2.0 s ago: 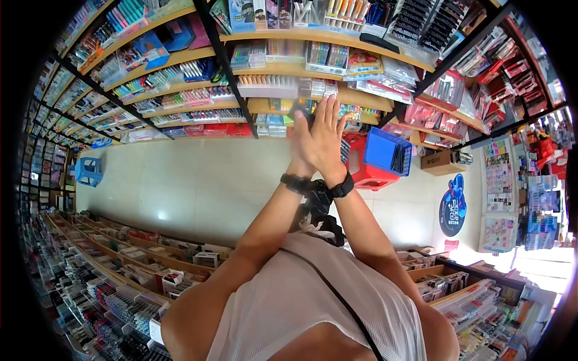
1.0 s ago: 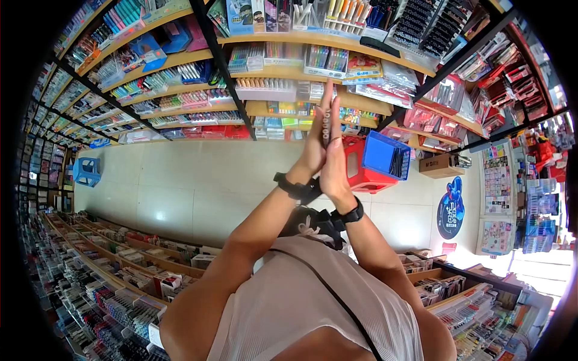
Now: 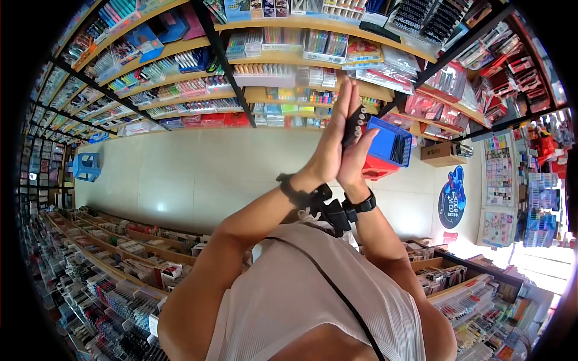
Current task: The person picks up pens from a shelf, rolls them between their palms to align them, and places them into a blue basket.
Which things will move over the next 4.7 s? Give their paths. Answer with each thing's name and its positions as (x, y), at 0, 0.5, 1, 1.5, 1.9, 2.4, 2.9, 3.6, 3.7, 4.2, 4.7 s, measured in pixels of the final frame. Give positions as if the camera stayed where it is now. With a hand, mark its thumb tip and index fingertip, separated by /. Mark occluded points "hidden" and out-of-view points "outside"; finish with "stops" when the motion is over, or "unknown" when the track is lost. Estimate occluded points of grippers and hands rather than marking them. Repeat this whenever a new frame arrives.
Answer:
bundle of black pens: (354, 126) (364, 133) (338, 127) (353, 129) (344, 132) (339, 130) (342, 131) (356, 132) (353, 129) (336, 120) (345, 119)
left hand: (343, 113)/(347, 80) (351, 136)/(355, 97) (328, 102)/(343, 69) (339, 122)/(348, 86) (328, 115)/(347, 81) (324, 110)/(339, 79) (325, 116)/(344, 86) (339, 138)/(356, 100) (337, 128)/(354, 95) (327, 101)/(338, 75) (331, 107)/(348, 84)
right hand: (381, 128)/(358, 85) (391, 123)/(366, 82) (366, 159)/(344, 105) (381, 139)/(355, 93) (372, 149)/(353, 96) (365, 148)/(343, 99) (365, 138)/(351, 94) (376, 122)/(356, 93) (374, 125)/(353, 94) (357, 140)/(343, 100) (367, 130)/(352, 92)

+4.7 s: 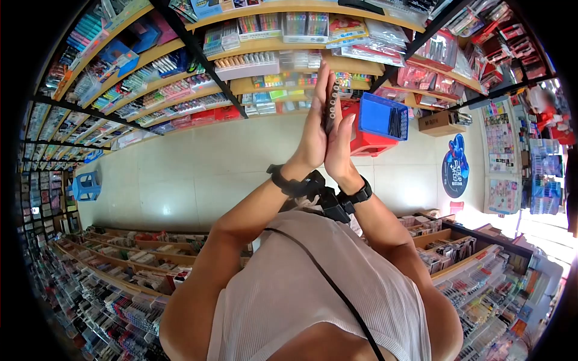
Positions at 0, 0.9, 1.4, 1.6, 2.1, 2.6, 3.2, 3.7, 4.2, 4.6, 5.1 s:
bundle of black pens: (331, 105) (354, 113) (339, 106) (328, 109) (342, 107) (359, 121) (352, 126) (356, 127) (359, 128) (362, 124) (366, 119)
left hand: (313, 95)/(330, 66) (349, 130)/(353, 96) (330, 103)/(342, 78) (328, 93)/(335, 67) (329, 98)/(341, 70) (347, 114)/(350, 78) (339, 111)/(341, 72) (344, 113)/(343, 76) (346, 115)/(346, 83) unknown
right hand: (355, 115)/(336, 74) (374, 94)/(358, 66) (357, 104)/(349, 77) (348, 121)/(343, 86) (368, 121)/(355, 81) (386, 129)/(358, 87) (384, 147)/(350, 95) (386, 147)/(356, 99) (385, 138)/(356, 99) unknown

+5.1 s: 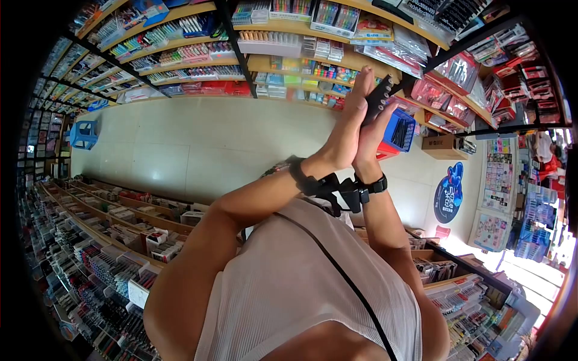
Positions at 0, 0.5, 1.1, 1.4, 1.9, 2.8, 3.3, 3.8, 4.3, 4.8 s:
bundle of black pens: (376, 100) (373, 99) (364, 97) (377, 102) (366, 99) (350, 89) (347, 86) (327, 84) (320, 94) (321, 94)
left hand: (360, 96)/(365, 69) (359, 100)/(363, 72) (353, 84)/(357, 60) (365, 106)/(365, 75) (352, 93)/(359, 69) (338, 80)/(347, 58) (359, 98)/(355, 72) (333, 83)/(352, 79) (323, 88)/(339, 86) (313, 71)/(329, 67)

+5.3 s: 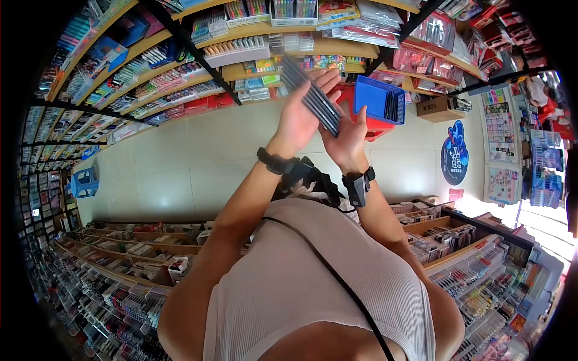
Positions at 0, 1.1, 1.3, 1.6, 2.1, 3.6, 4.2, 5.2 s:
bundle of black pens: (312, 97) (323, 100) (321, 102) (317, 104) (326, 103) (340, 110) (311, 103) (336, 93)
left hand: (306, 78)/(325, 67) (333, 96)/(350, 75) (326, 92)/(349, 74) (322, 86)/(338, 74) (344, 101)/(357, 82) (311, 133)/(343, 70) (293, 76)/(315, 36) (316, 99)/(336, 62)
right hand: (368, 103)/(325, 96) (359, 102)/(327, 93) (361, 103)/(324, 95) (365, 105)/(326, 96) (351, 97)/(365, 65) (368, 93)/(354, 45) (325, 123)/(323, 64) (360, 74)/(343, 38)

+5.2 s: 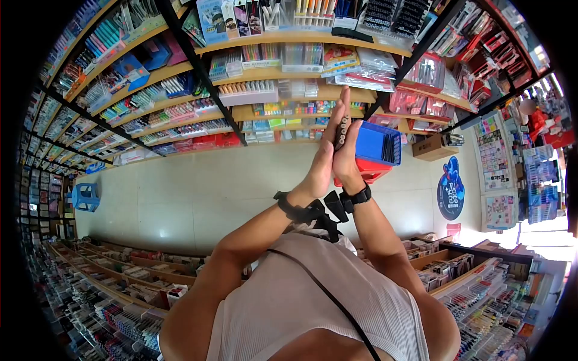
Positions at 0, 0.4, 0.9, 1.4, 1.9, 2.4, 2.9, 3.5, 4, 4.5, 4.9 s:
bundle of black pens: (341, 134) (352, 134) (320, 130) (319, 128) (347, 127) (336, 131) (323, 134) (377, 135) (351, 133) (333, 129) (359, 129)
left hand: (326, 138)/(341, 108) (334, 142)/(354, 111) (315, 115)/(324, 83) (311, 111)/(321, 84) (328, 139)/(343, 114) (327, 120)/(341, 94) (317, 106)/(325, 85) (356, 152)/(368, 133) (345, 121)/(354, 99) (324, 108)/(335, 87) (351, 138)/(360, 118)
right hand: (361, 118)/(347, 88) (373, 117)/(360, 85) (337, 147)/(332, 107) (330, 143)/(327, 108) (364, 110)/(349, 90) (354, 138)/(348, 106) (338, 155)/(333, 121) (396, 115)/(381, 96) (359, 137)/(350, 114) (348, 146)/(342, 115) (375, 115)/(362, 97)

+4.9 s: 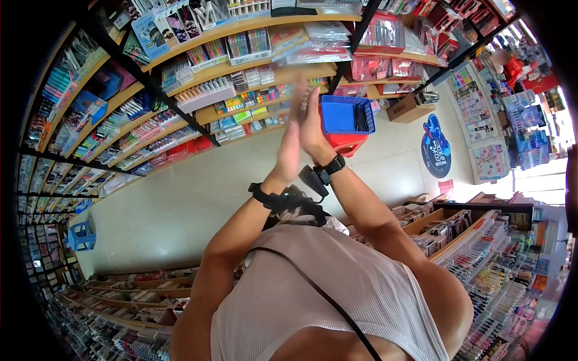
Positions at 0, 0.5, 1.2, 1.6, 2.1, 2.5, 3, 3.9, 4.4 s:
bundle of black pens: (303, 105) (299, 105) (260, 116) (283, 126) (288, 133) (292, 132) (292, 139) (282, 173) (245, 147)
left hand: (291, 117)/(302, 93) (282, 110)/(298, 88) (248, 93)/(255, 74) (279, 118)/(268, 108) (279, 120)/(269, 121) (276, 115)/(272, 114) (262, 119)/(275, 122) (277, 147)/(296, 149) (218, 125)/(231, 110)
right hand: (317, 86)/(304, 71) (313, 96)/(297, 83) (259, 139)/(265, 108) (280, 126)/(268, 130) (285, 131)/(275, 135) (290, 133)/(280, 133) (291, 127)/(286, 129) (273, 171)/(270, 171) (289, 140)/(281, 147)

